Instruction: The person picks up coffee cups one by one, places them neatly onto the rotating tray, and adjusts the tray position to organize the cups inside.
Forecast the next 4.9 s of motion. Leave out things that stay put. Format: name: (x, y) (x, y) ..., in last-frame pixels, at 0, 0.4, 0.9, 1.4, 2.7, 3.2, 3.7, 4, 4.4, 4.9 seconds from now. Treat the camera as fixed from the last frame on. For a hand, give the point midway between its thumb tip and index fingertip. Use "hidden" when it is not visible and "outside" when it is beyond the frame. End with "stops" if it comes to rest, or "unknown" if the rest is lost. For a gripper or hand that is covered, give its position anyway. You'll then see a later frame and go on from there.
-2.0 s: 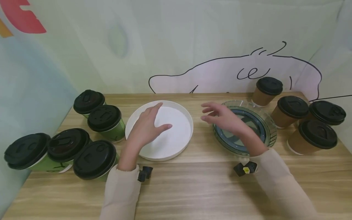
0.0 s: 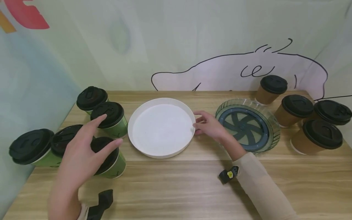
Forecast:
green paper coffee cup with black lid: (103, 158) (103, 158) (103, 158) (103, 158) (104, 157) (104, 157) (105, 154) (105, 150) (106, 144) (111, 133)
left hand: (109, 127) (99, 138) (96, 146) (94, 147) (95, 146) (94, 145) (95, 143) (95, 139) (95, 132) (102, 120)

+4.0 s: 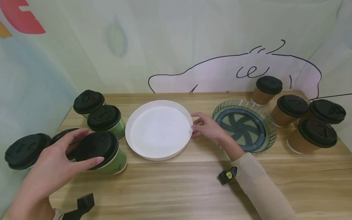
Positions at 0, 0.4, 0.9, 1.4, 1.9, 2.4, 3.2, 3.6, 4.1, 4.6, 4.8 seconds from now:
green paper coffee cup with black lid: (102, 153) (102, 147) (107, 135) (115, 128) (122, 123) (129, 119) (134, 117) (134, 115) (136, 111) (138, 107) (139, 107)
left hand: (92, 142) (92, 135) (99, 123) (107, 115) (115, 110) (120, 106) (124, 105) (126, 103) (127, 99) (128, 95) (129, 94)

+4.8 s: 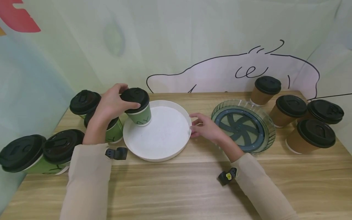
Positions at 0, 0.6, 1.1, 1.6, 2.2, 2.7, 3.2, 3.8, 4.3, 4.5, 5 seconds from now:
left hand: (127, 94) (128, 94) (128, 94) (127, 94) (125, 93) (123, 95) (117, 97) (105, 100) (97, 103) (96, 104) (94, 107)

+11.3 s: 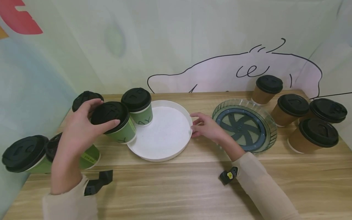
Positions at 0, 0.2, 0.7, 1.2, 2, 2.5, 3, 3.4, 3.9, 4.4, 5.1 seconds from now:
green paper coffee cup with black lid: (114, 123) (116, 123) (122, 124) (127, 126) (134, 131) stops
left hand: (104, 108) (106, 108) (111, 110) (119, 112) (126, 118) (127, 120) (126, 120) (124, 120) stops

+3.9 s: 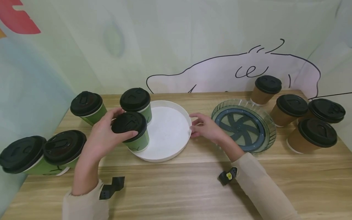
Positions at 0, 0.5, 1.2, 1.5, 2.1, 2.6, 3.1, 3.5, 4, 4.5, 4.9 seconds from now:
left hand: (123, 119) (123, 119) (122, 119) (120, 118) (109, 116) (99, 120) (84, 125) (74, 129) (63, 135) (61, 138) (59, 139)

